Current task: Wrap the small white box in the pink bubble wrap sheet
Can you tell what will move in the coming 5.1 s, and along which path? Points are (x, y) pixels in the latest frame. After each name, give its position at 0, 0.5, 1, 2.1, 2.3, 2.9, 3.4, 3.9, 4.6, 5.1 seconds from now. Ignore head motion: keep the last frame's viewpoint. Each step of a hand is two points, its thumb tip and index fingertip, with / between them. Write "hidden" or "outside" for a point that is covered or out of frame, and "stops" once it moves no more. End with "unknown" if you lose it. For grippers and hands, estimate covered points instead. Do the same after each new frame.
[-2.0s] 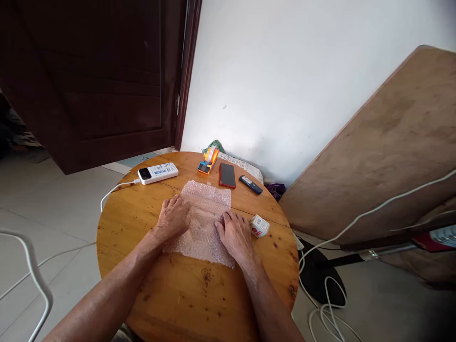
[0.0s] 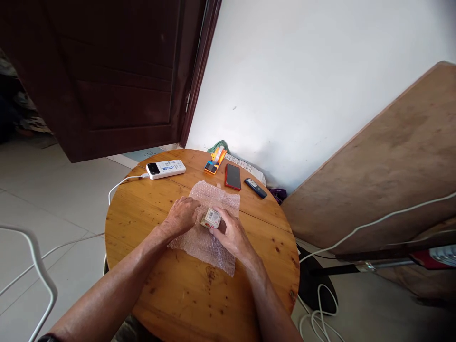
pink bubble wrap sheet: (209, 228) (209, 228) (209, 228) (212, 210) (213, 206) (211, 205) (212, 207) (214, 214) (215, 214) (212, 205)
left hand: (192, 212)/(200, 206) (200, 215)/(212, 207) (198, 216)/(209, 205) (210, 231)/(213, 217) (205, 218)/(205, 219) (204, 217)/(208, 217) (205, 218)/(209, 218) (205, 219)/(212, 215) stops
right hand: (214, 228)/(211, 207) (219, 228)/(214, 210) (219, 229)/(214, 211) (228, 223)/(223, 225) (223, 224)/(220, 217) (219, 228)/(218, 206) (222, 222)/(220, 209) (226, 223)/(223, 216) (236, 222)/(232, 215) (216, 226)/(207, 224)

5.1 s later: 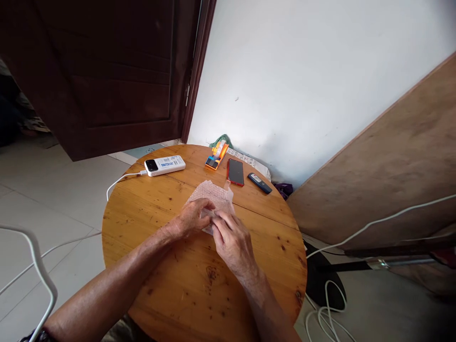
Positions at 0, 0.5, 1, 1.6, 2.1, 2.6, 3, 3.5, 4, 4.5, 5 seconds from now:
pink bubble wrap sheet: (213, 202) (214, 204) (214, 205) (213, 205) (212, 206) (210, 205) (210, 204) (216, 204) (220, 206) (225, 207) (225, 207)
left hand: (209, 216)/(215, 211) (192, 208)/(200, 201) (191, 207)/(186, 201) (189, 211)/(184, 215) (191, 209)/(184, 211) (191, 210)/(186, 212) (193, 211)/(190, 193) (205, 211)/(202, 212) (212, 216)/(211, 217) (208, 220)/(213, 223) (208, 224)/(215, 226)
right hand: (217, 224)/(207, 222) (215, 226)/(207, 220) (215, 228)/(202, 217) (214, 227)/(203, 216) (215, 228)/(203, 218) (214, 229)/(203, 217) (215, 228)/(204, 217) (214, 229)/(202, 219) (217, 230)/(211, 218) (218, 229)/(213, 212) (220, 230)/(215, 211)

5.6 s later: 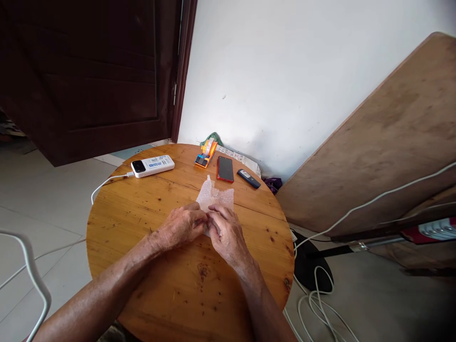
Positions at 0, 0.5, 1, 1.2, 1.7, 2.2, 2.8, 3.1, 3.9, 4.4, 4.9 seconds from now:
pink bubble wrap sheet: (214, 203) (214, 209) (218, 212) (218, 212) (216, 210) (215, 209) (215, 205) stops
left hand: (201, 222)/(206, 227) (202, 220)/(206, 225) (202, 220)/(206, 225) (203, 220)/(206, 226) (203, 221)/(206, 226) (202, 222)/(207, 227) (204, 223)/(211, 224) (204, 224)/(214, 214) (200, 224)/(211, 213) (208, 225)/(208, 219) (204, 222)/(208, 222)
right hand: (214, 224)/(204, 218) (221, 219)/(213, 215) (231, 219)/(228, 218) (229, 220)/(230, 218) (223, 222)/(221, 223) (218, 213)/(216, 215) (214, 216)/(210, 209) (213, 224)/(210, 205) (210, 224)/(207, 202) (215, 224)/(208, 201) (215, 224)/(208, 203)

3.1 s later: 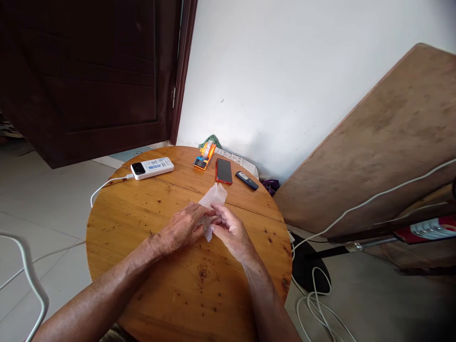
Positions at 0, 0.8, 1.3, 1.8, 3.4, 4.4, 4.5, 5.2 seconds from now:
left hand: (203, 225)/(213, 215) (200, 226)/(210, 214) (207, 226)/(207, 220) (203, 223)/(207, 223) stops
right hand: (212, 225)/(209, 206) (209, 226)/(206, 204) (214, 226)/(207, 202) (214, 225)/(207, 204) (225, 204)/(215, 204) (211, 194)/(213, 193) (210, 193)/(212, 193) (210, 190)/(211, 189)

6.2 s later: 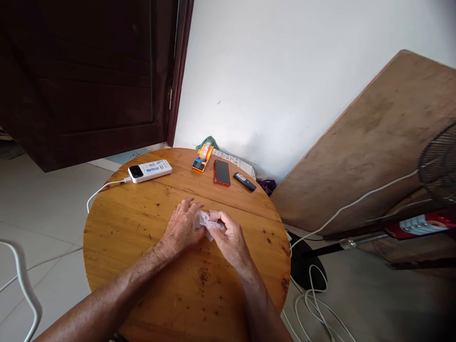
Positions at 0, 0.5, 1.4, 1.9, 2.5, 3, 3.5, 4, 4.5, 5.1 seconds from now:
pink bubble wrap sheet: (206, 222) (207, 227) (207, 225) (205, 230) (209, 235) (206, 230) (207, 233) stops
left hand: (200, 226)/(201, 206) (202, 228)/(201, 226) (205, 227)/(204, 221) (205, 224)/(206, 223) (218, 234)/(222, 224) (215, 224)/(215, 220) (216, 223)/(211, 220) (215, 223)/(211, 220) (211, 225)/(209, 226) (211, 225)/(209, 222)
right hand: (211, 225)/(208, 223) (215, 235)/(205, 232) (213, 227)/(207, 220) (206, 239)/(203, 214) (216, 225)/(208, 220) (210, 225)/(207, 212) (215, 222)/(206, 217) (214, 221)/(207, 226) (213, 221)/(209, 228) (215, 221)/(209, 222)

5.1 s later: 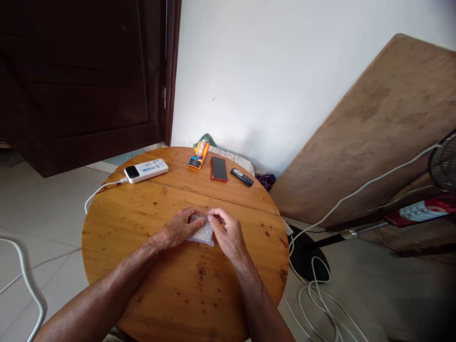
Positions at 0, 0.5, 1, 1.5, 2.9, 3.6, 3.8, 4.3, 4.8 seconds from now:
right hand: (211, 216)/(205, 218) (210, 218)/(204, 219) (209, 219)/(204, 223) (209, 222)/(203, 225) (210, 225)/(202, 228) (211, 229)/(202, 232) (211, 229)/(203, 232) (210, 229)/(203, 233) (210, 228)/(204, 226)

